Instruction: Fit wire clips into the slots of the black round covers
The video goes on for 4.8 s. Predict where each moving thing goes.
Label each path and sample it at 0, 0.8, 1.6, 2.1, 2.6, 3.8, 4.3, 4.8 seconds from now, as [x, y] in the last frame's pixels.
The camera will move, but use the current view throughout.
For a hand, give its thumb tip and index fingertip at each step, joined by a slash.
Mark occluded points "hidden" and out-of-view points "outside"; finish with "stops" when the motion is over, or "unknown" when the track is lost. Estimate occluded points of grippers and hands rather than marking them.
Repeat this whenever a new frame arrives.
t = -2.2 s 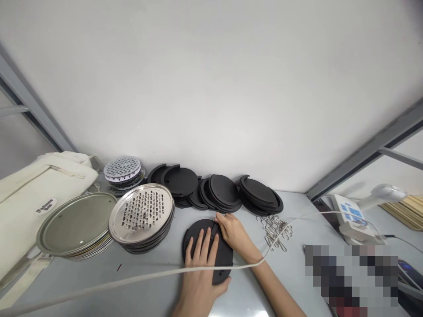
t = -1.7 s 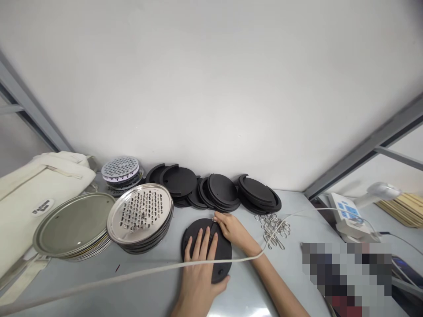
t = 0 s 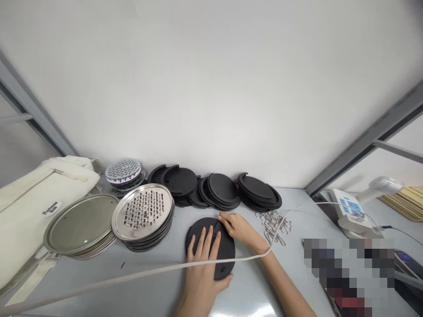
left hand: [231, 271]/[221, 233] [228, 268]/[219, 232] [217, 287]/[220, 239] stops

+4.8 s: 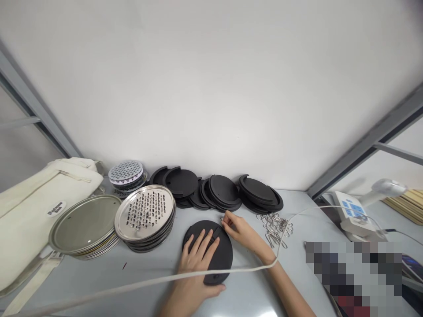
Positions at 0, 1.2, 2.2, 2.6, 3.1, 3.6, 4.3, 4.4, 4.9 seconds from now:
left hand: [219, 288]/[220, 241] [218, 287]/[220, 240] [219, 287]/[220, 240] [222, 289]/[220, 240] [225, 291]/[220, 239] [228, 290]/[220, 239] [228, 275]/[221, 237] [227, 274]/[221, 237] [230, 276]/[221, 236]

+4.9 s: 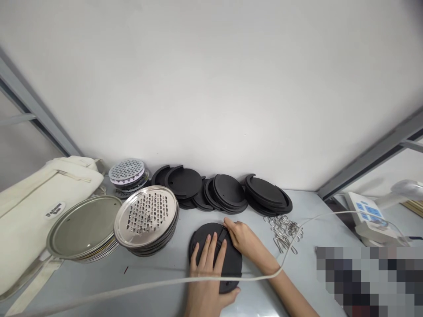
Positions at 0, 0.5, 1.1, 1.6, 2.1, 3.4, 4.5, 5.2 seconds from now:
black round cover: [215, 258] [215, 257] [217, 257] [217, 256] [206, 247] [211, 261] stops
left hand: [237, 283]/[226, 240] [239, 285]/[226, 240] [239, 281]/[227, 239] [238, 280]/[227, 239] [228, 264]/[216, 230] [223, 292]/[226, 249] [222, 246]/[215, 238] [223, 240]/[217, 240]
right hand: [228, 226]/[226, 230] [228, 227]/[225, 229] [231, 227]/[228, 230] [231, 229]/[229, 232] [232, 229]/[234, 236] [227, 227]/[228, 234] [227, 229]/[231, 239] [227, 228]/[232, 238]

